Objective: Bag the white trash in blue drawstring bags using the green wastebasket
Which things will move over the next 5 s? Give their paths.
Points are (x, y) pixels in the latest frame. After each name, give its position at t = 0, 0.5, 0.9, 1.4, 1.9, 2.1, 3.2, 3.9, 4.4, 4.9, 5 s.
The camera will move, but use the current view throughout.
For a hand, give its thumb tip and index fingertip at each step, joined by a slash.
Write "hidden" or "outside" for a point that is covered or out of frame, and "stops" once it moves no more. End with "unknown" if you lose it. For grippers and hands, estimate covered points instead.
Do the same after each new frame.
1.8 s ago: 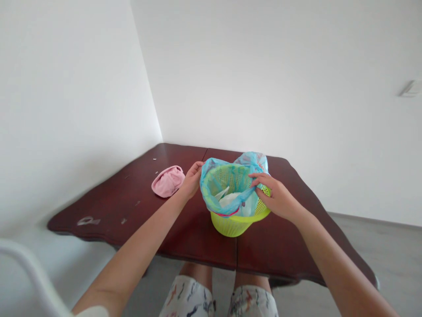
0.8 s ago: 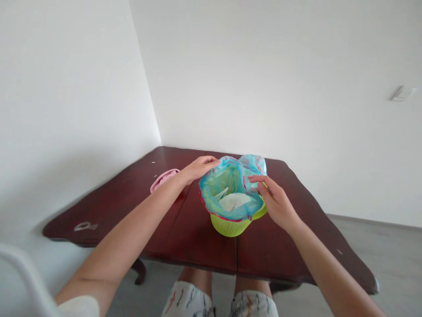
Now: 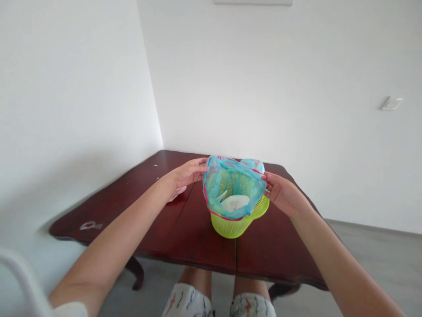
blue drawstring bag: (233, 188) (233, 189) (231, 191) (230, 190) (237, 186) (239, 186) (243, 176) (246, 166) (251, 161) (247, 170) (244, 171)
left hand: (211, 169)/(214, 163) (205, 206)/(209, 208) (203, 195)/(204, 196) (206, 177)/(205, 177) (201, 152)/(198, 152) (208, 151)/(203, 148) (220, 149)/(232, 152) (221, 137)/(226, 149) (206, 132)/(225, 140) (211, 135)/(235, 137) (206, 134)/(240, 140)
right hand: (264, 176)/(265, 174) (271, 178)/(269, 174) (257, 183)/(256, 186) (244, 182)/(248, 179) (274, 169)/(284, 167) (281, 169)/(288, 167) (260, 158)/(261, 162) (284, 155)/(268, 150) (312, 163)/(310, 146) (299, 158)/(275, 144) (295, 157)/(271, 143)

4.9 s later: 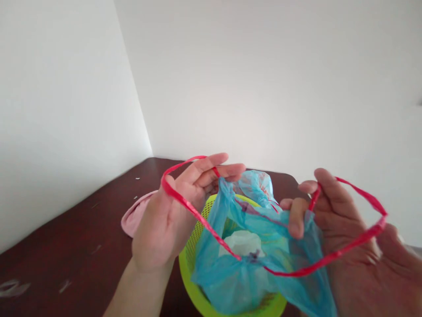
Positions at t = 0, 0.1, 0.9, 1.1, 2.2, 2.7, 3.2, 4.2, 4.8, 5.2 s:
blue drawstring bag: (254, 254) (244, 262) (233, 270) (222, 291) (228, 269) (225, 264) (226, 262) (230, 268) (246, 285) (244, 282)
left hand: (161, 163)/(226, 158) (153, 160)/(236, 166) (286, 298)/(252, 198) (271, 243)/(258, 215) (227, 176)/(255, 204) (223, 173)/(253, 189) (212, 180)/(233, 202) unknown
right hand: (386, 219)/(312, 175) (397, 233)/(302, 172) (244, 231)/(236, 219) (233, 248)/(224, 229) (260, 215)/(256, 209) (258, 226)/(258, 221) (255, 231)/(253, 218) (239, 227)/(241, 244) (258, 212)/(250, 227) (272, 200)/(271, 218)

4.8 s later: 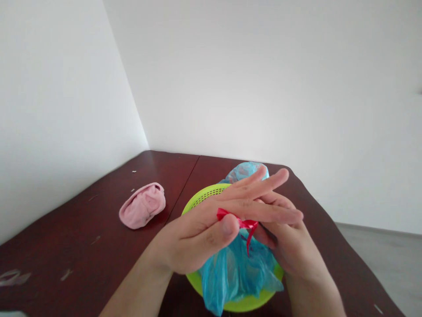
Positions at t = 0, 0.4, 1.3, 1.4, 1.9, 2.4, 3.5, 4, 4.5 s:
blue drawstring bag: (236, 273) (235, 270) (239, 230) (240, 232) (233, 231) (230, 244) (225, 236) (229, 244) (237, 244)
left hand: (246, 236)/(290, 238) (247, 236)/(277, 262) (204, 165)/(200, 194) (226, 191)/(212, 196) (229, 187)/(215, 190) (247, 192)/(254, 196) unknown
right hand: (251, 201)/(244, 216) (266, 188)/(264, 207) (317, 167)/(316, 180) (328, 166)/(321, 180) (262, 195)/(265, 181) (248, 217)/(236, 215) (220, 236)/(226, 178) (244, 210)/(226, 195) (248, 190)/(251, 218)

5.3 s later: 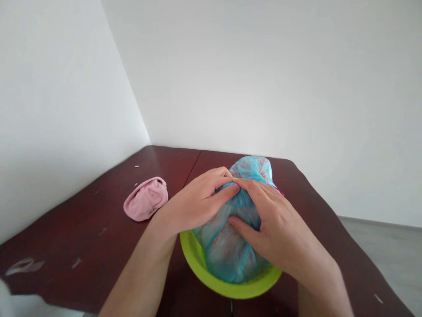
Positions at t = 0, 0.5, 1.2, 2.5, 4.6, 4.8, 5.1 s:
blue drawstring bag: (231, 236) (224, 222) (257, 81) (215, 169) (218, 166) (221, 165) (214, 168)
blue drawstring bag: (253, 170) (253, 170) (253, 170) (253, 170) hidden (261, 177) (273, 181)
left hand: (242, 184)/(240, 198) (222, 190)/(220, 161) (140, 159)/(153, 132) (207, 171)/(207, 168) (212, 177)/(212, 171) (208, 174)/(211, 166) (188, 156)/(185, 149)
right hand: (235, 213)/(228, 182) (251, 185)/(249, 188) (271, 101)/(281, 103) (259, 182)/(261, 174) unknown

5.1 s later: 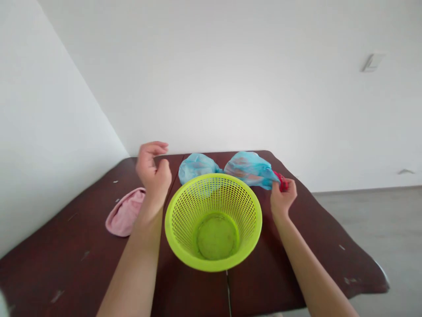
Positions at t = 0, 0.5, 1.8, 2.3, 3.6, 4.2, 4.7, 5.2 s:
blue drawstring bag: (251, 169) (309, 261) outside outside outside hidden outside hidden
left hand: (165, 159)/(160, 152) outside (281, 312)/(265, 301) (276, 306)/(265, 312) (240, 313)/(249, 313) outside outside/(260, 310) (262, 315)/outside
right hand: (275, 178)/(279, 182) (297, 258)/(294, 245) (292, 308)/(277, 295) outside/(284, 304) (318, 305)/(311, 299) outside unknown

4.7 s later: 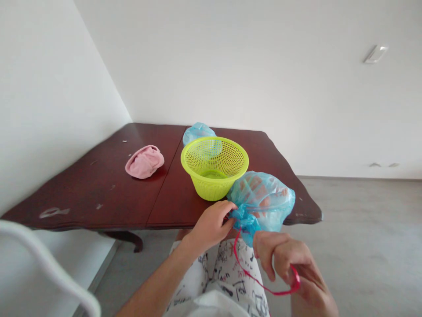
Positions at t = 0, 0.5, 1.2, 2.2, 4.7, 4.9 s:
blue drawstring bag: (261, 203) (264, 201) (261, 198) (263, 198) hidden (271, 202)
white and orange plastic trash: hidden hidden (255, 204) hidden (146, 111) (158, 127)
left hand: (236, 220)/(238, 214) (239, 206)/(239, 211) (233, 198)/(233, 190) (265, 198)/(268, 205) (145, 130)/(145, 118) (159, 137)/(158, 126)
right hand: (291, 280)/(288, 284) (243, 256)/(227, 242) (265, 213)/(271, 196) (278, 216)/(275, 214) unknown

